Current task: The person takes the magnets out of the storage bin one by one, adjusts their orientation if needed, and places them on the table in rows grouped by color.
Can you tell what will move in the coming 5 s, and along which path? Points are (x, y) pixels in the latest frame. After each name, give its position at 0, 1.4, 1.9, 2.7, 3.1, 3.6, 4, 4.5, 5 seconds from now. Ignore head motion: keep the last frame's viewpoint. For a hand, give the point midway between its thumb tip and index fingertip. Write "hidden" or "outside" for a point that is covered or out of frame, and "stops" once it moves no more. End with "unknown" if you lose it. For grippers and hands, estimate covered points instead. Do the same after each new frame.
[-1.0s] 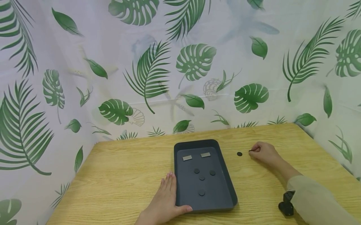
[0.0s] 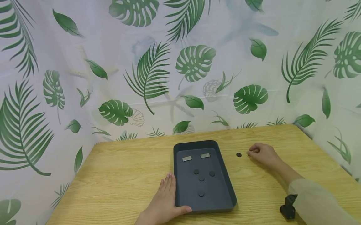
round black magnet: (201, 193) (201, 193) (201, 193) (201, 193) (201, 193) (201, 193) (201, 193) (200, 190) (199, 184)
right hand: (248, 149) (221, 154) (211, 162) (201, 180) (202, 188) (202, 188) (204, 188) (203, 185) (203, 179)

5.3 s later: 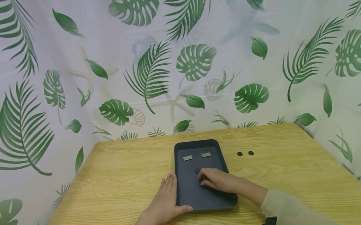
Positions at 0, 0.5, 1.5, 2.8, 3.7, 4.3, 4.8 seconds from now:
round black magnet: (201, 182) (203, 176) (225, 155) (252, 151) (261, 151) stops
right hand: (204, 176) (207, 170) (226, 152) (250, 149) (259, 150) stops

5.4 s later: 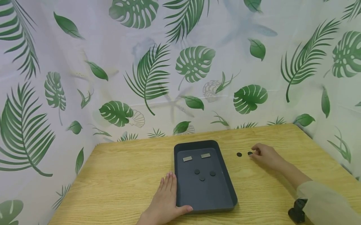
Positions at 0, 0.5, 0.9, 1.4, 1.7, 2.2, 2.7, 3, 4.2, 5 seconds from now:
right hand: (250, 149) (239, 150) (232, 151) (224, 156) (220, 158) (218, 162) (215, 166) stops

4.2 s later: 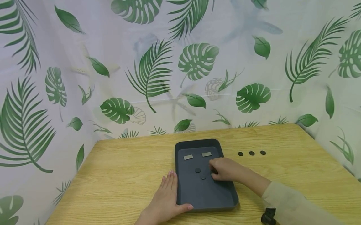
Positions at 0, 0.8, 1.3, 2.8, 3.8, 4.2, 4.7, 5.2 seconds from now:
round black magnet: (214, 172) (214, 170) (221, 165) (245, 161) (245, 164) stops
right hand: (215, 168) (216, 166) (223, 161) (245, 158) (244, 161) stops

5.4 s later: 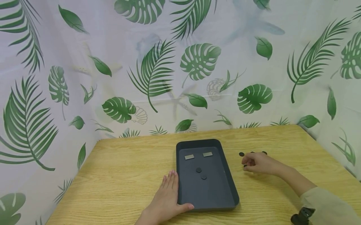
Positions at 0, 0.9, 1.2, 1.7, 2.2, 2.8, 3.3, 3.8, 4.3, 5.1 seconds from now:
right hand: (242, 162) (235, 161) (232, 162) (225, 165) (217, 167) (209, 170) (207, 170) (207, 171) (207, 173) (209, 174)

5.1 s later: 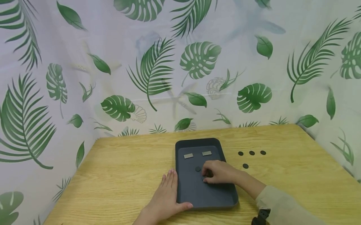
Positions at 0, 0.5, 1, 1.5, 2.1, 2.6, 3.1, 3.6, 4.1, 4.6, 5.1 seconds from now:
round black magnet: (205, 178) (204, 175) (205, 173) (207, 171) (212, 167) (217, 165) (227, 163) (237, 162) (248, 158) (254, 157) (257, 162)
right hand: (208, 173) (207, 171) (208, 168) (210, 167) (214, 164) (219, 162) (228, 161) (238, 159) (246, 155) (253, 155) (255, 159)

